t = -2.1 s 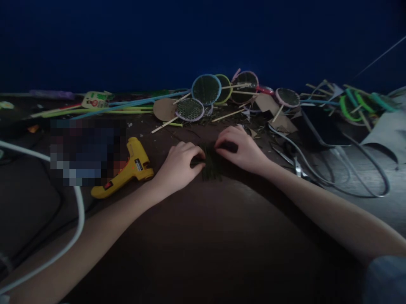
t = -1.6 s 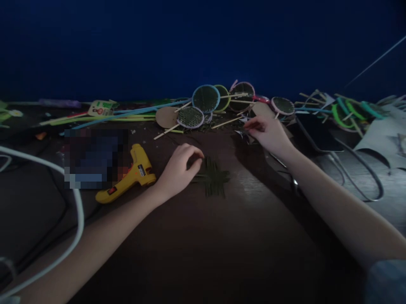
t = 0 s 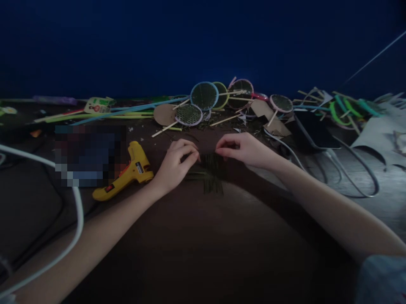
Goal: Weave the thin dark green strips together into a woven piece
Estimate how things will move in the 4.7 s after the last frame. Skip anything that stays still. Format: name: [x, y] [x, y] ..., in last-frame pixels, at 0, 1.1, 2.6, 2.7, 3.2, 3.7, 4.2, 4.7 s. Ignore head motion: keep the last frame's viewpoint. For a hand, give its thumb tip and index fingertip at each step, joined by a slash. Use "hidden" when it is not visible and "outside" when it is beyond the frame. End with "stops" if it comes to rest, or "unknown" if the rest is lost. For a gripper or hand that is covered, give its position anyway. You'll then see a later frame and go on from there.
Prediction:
thin dark green strip: [211, 155] [214, 150] [211, 164] [211, 164] hidden hidden hidden hidden
left hand: [198, 153]/[198, 163] [210, 171]/[202, 155] [208, 173]/[206, 157] [208, 173]/[207, 158] [207, 172]/[208, 159] [204, 171]/[207, 163] [205, 171]/[205, 167] [207, 167]/[205, 169]
right hand: [215, 152]/[217, 155] [222, 147]/[225, 150] [217, 165]/[223, 166] [217, 166]/[223, 166] [218, 168]/[225, 166] [218, 167]/[224, 166] [215, 163]/[223, 164] [211, 150]/[212, 162]

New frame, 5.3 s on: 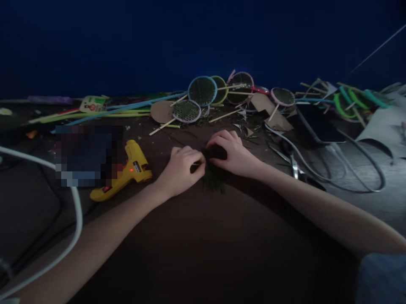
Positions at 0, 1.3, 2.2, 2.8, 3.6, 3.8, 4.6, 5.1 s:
left hand: [202, 165]/[203, 169] [204, 169]/[204, 167] [204, 169]/[206, 157] [206, 169]/[206, 166] [205, 170]/[207, 163] [206, 170]/[208, 164] [207, 171]/[208, 167] [209, 167]/[206, 168]
right hand: [212, 159]/[208, 151] [210, 161]/[212, 160] [213, 163]/[215, 157] [216, 162]/[216, 156] [216, 165]/[217, 156] [215, 165]/[216, 156] [224, 165]/[230, 163] [207, 162]/[211, 164]

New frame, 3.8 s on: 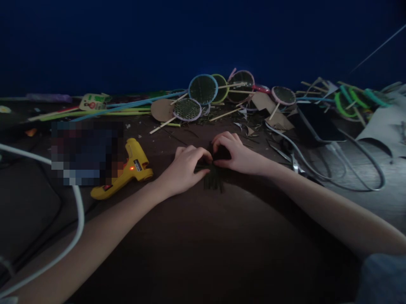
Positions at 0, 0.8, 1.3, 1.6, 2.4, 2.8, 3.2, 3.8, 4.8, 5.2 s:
right hand: [216, 163]/[217, 154] [225, 164]/[231, 162] [208, 161]/[212, 163] [216, 150]/[215, 152] [216, 158]/[214, 152] [217, 157]/[215, 150] [217, 158]/[214, 152] [217, 158]/[214, 152] [218, 157]/[210, 152] [217, 155]/[214, 150]

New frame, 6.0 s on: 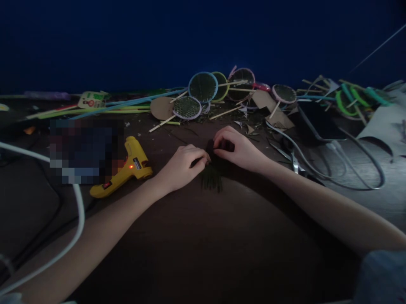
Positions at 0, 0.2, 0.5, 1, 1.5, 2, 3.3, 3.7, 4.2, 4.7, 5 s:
left hand: [204, 159]/[209, 164] [205, 159]/[210, 163] [205, 159]/[210, 163] [204, 160]/[209, 164] [206, 163]/[209, 164] [208, 168]/[209, 162] [207, 168]/[210, 160] [207, 168]/[211, 161] [207, 169]/[211, 159] [208, 166]/[207, 165] [210, 163]/[206, 166]
right hand: [217, 152]/[218, 150] [216, 150]/[219, 151] [216, 150]/[218, 151] [218, 155]/[218, 156] [216, 166]/[216, 163] [216, 156]/[216, 154] [218, 155]/[223, 156] [219, 163]/[225, 161] [222, 164]/[227, 163] [215, 157]/[218, 161] [212, 160]/[211, 163]

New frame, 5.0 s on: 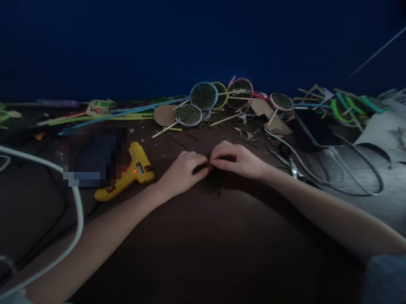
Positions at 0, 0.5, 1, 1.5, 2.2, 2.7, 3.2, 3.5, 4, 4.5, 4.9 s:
left hand: [210, 168]/[206, 171] [208, 167]/[209, 171] [207, 166]/[208, 170] [207, 171]/[209, 169] [210, 176]/[214, 152] [202, 167]/[209, 164] [196, 160]/[201, 160] [201, 167]/[201, 163] [197, 163]/[198, 162] [196, 163]/[199, 162] [197, 162]/[202, 161]
right hand: [212, 166]/[211, 168] [216, 161]/[214, 155] [218, 160]/[216, 159] [217, 173]/[219, 174] [214, 161]/[214, 154] [213, 169]/[214, 172] [217, 168]/[213, 172] [212, 168]/[215, 164] [216, 161]/[217, 162] [217, 161]/[213, 160] [217, 161]/[210, 160]

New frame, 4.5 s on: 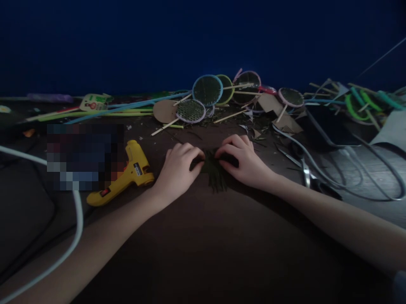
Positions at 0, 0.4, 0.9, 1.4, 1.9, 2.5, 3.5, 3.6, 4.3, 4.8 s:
left hand: [200, 163]/[202, 162] [200, 162]/[205, 161] [200, 162]/[205, 161] [200, 162]/[205, 161] [200, 163]/[203, 160] [201, 162]/[205, 159] [200, 163]/[203, 158] [201, 163]/[203, 158] [205, 163]/[210, 156] [205, 163]/[210, 156]

